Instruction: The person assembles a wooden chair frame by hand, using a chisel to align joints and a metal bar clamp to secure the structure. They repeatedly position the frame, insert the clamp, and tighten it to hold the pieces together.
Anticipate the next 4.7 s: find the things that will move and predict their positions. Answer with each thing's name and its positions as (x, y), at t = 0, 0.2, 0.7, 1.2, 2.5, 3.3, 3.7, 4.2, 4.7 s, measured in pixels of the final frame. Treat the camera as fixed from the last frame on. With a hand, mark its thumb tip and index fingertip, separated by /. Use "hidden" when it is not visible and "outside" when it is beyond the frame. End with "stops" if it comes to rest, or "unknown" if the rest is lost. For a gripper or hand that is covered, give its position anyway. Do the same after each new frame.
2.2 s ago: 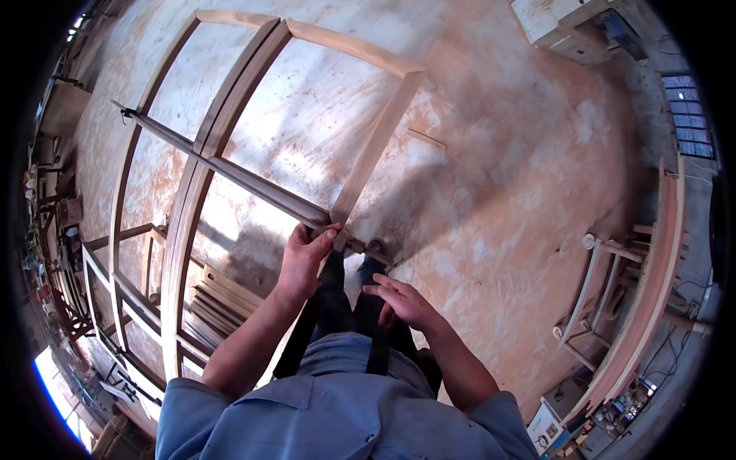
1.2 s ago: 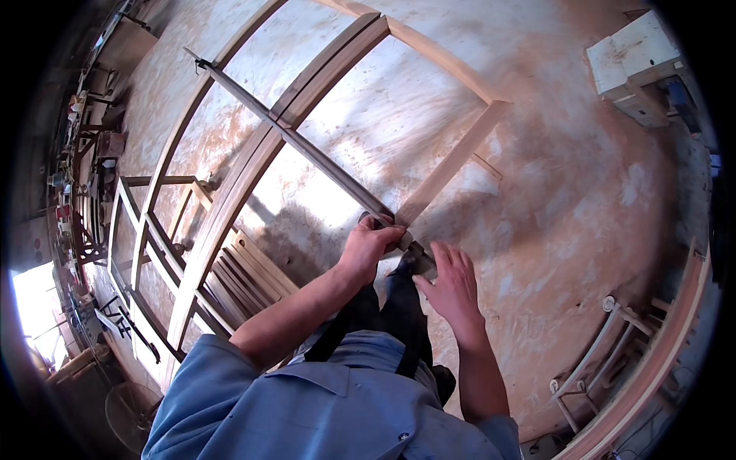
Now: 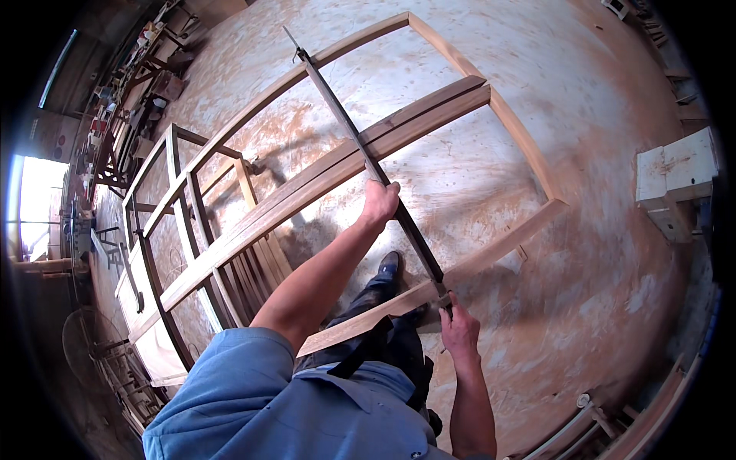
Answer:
long dark metal bar clamp: (374, 170) (374, 170) (376, 172) (389, 183) (380, 178) (380, 176) stops
right hand: (441, 311)/(450, 293) (443, 311)/(451, 293) (441, 312)/(452, 294) (458, 345)/(466, 327) (469, 331)/(465, 325) (460, 336)/(463, 330) (462, 340)/(471, 326) (472, 329)/(475, 325) (471, 325)/(457, 330)

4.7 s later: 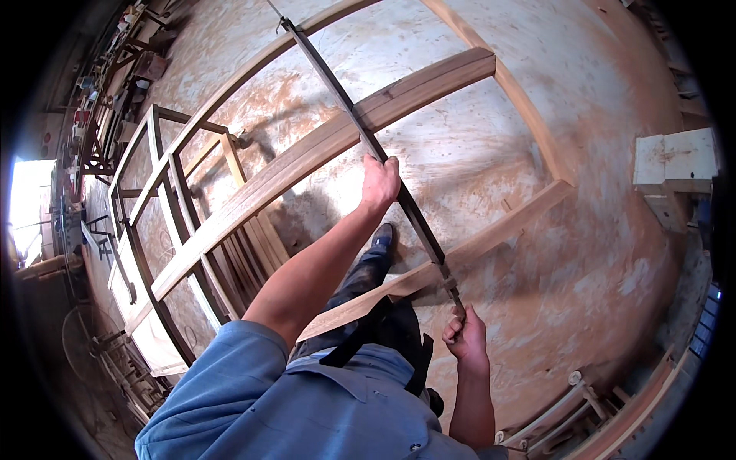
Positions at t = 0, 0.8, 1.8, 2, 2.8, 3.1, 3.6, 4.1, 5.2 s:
long dark metal bar clamp: (374, 146) (374, 148) (374, 146) (372, 147) (357, 132) (367, 152) (353, 171) (353, 171) hidden
left hand: (392, 157)/(380, 159) (395, 160)/(389, 171) (396, 168)/(396, 179) (399, 170)/(400, 179) (414, 174)/(405, 182) (417, 172)/(408, 181) (334, 329)/(328, 315) (338, 418)/(335, 411) outside
right hand: (470, 305)/(456, 311) (480, 296)/(466, 308) (468, 307)/(453, 313) (477, 305)/(460, 311) (481, 307)/(465, 315) (486, 305)/(471, 312) (508, 315)/(502, 323) (459, 316)/(460, 320) (294, 398)/(300, 395)

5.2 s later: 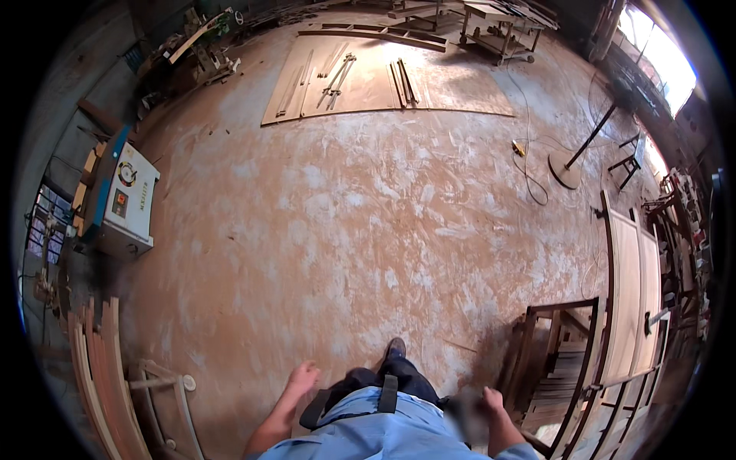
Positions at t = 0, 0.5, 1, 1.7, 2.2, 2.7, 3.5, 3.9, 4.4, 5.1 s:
long grey metal bar clamp: (335, 78) (335, 78) (335, 78) (335, 78) (335, 78) (340, 69) (330, 37) (334, 101) (412, 117) (609, 271)
left hand: (315, 372)/(313, 364) (270, 311)/(272, 315) (271, 145)/(272, 148) (259, 125)/(259, 129) (284, 128)/(285, 134) (284, 123)/(284, 130) (317, 50)/(321, 39) (315, 90)/(316, 91) (395, 99)/(396, 96) (603, 278)/(596, 272)
right hand: (482, 388)/(478, 394) (445, 239)/(445, 247) (392, 162)/(394, 170) (339, 91)/(341, 96) (325, 102)/(332, 108) (333, 81)/(332, 83) (347, 39)/(355, 43) (364, 77)/(373, 79) (373, 161)/(375, 171) (392, 312)/(388, 324)

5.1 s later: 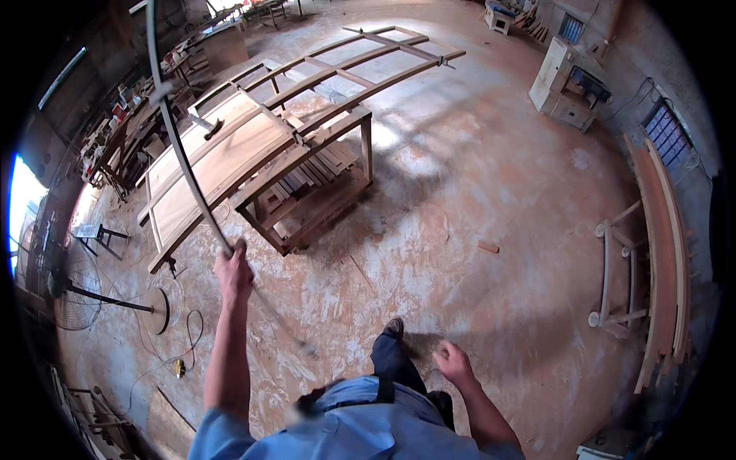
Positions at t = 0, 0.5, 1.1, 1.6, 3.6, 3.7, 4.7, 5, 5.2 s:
long grey metal bar clamp: (219, 230) (375, 124) (461, 157) (468, 174) (331, 109) (331, 109) (334, 105) stops
left hand: (240, 239)/(240, 252) (403, 112)/(406, 122) (467, 136)/(468, 140) (473, 159)/(475, 161) (329, 102)/(333, 98) (329, 102)/(333, 98) (328, 83)/(331, 85) stops
right hand: (436, 355)/(442, 345) (462, 255)/(469, 244) (490, 248)/(491, 251) (502, 232)/(505, 234) (371, 119)/(372, 118) (371, 119)/(372, 118) (384, 109)/(386, 110) (409, 123)/(399, 124) (406, 109)/(397, 109)

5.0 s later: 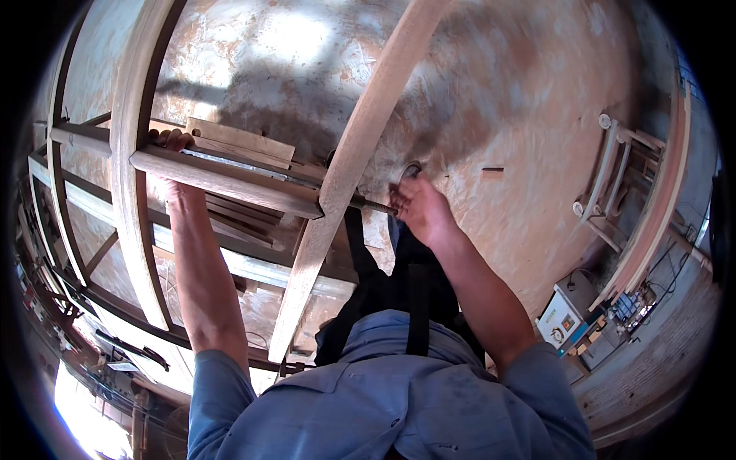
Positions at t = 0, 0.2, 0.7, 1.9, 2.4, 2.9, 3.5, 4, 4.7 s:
long grey metal bar clamp: (201, 153) (200, 156) (193, 155) (199, 154) (203, 157) (201, 155) (168, 147) (172, 155) (179, 150)
left hand: (146, 142)/(154, 138) (143, 141)/(152, 140) (143, 142)/(150, 139) (146, 141)/(152, 137) (142, 142)/(148, 140) (145, 142)/(150, 140) (150, 145)/(157, 136) (159, 145)/(181, 133) (169, 135)/(181, 133)
right hand: (423, 173)/(401, 183) (428, 191)/(408, 207) (374, 190)/(378, 160) (353, 208)/(352, 176) (406, 210)/(408, 205) (336, 218)/(329, 190) (353, 218)/(349, 197) (356, 210)/(348, 187) (354, 214)/(354, 187)

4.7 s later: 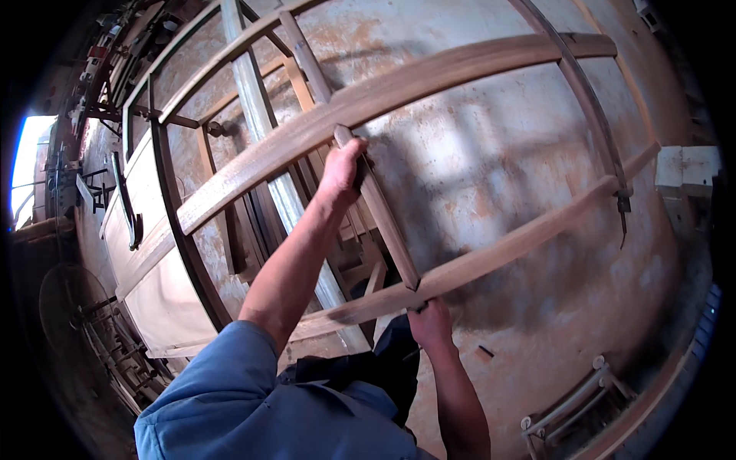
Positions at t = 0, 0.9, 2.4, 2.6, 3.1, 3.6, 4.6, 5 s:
right hand: (408, 304)/(421, 288) (410, 359)/(423, 342) (438, 325)/(452, 313) (420, 334)/(424, 326) (397, 359)/(412, 355) (453, 321)/(438, 331) (439, 326)/(419, 341) (443, 324)/(422, 335)

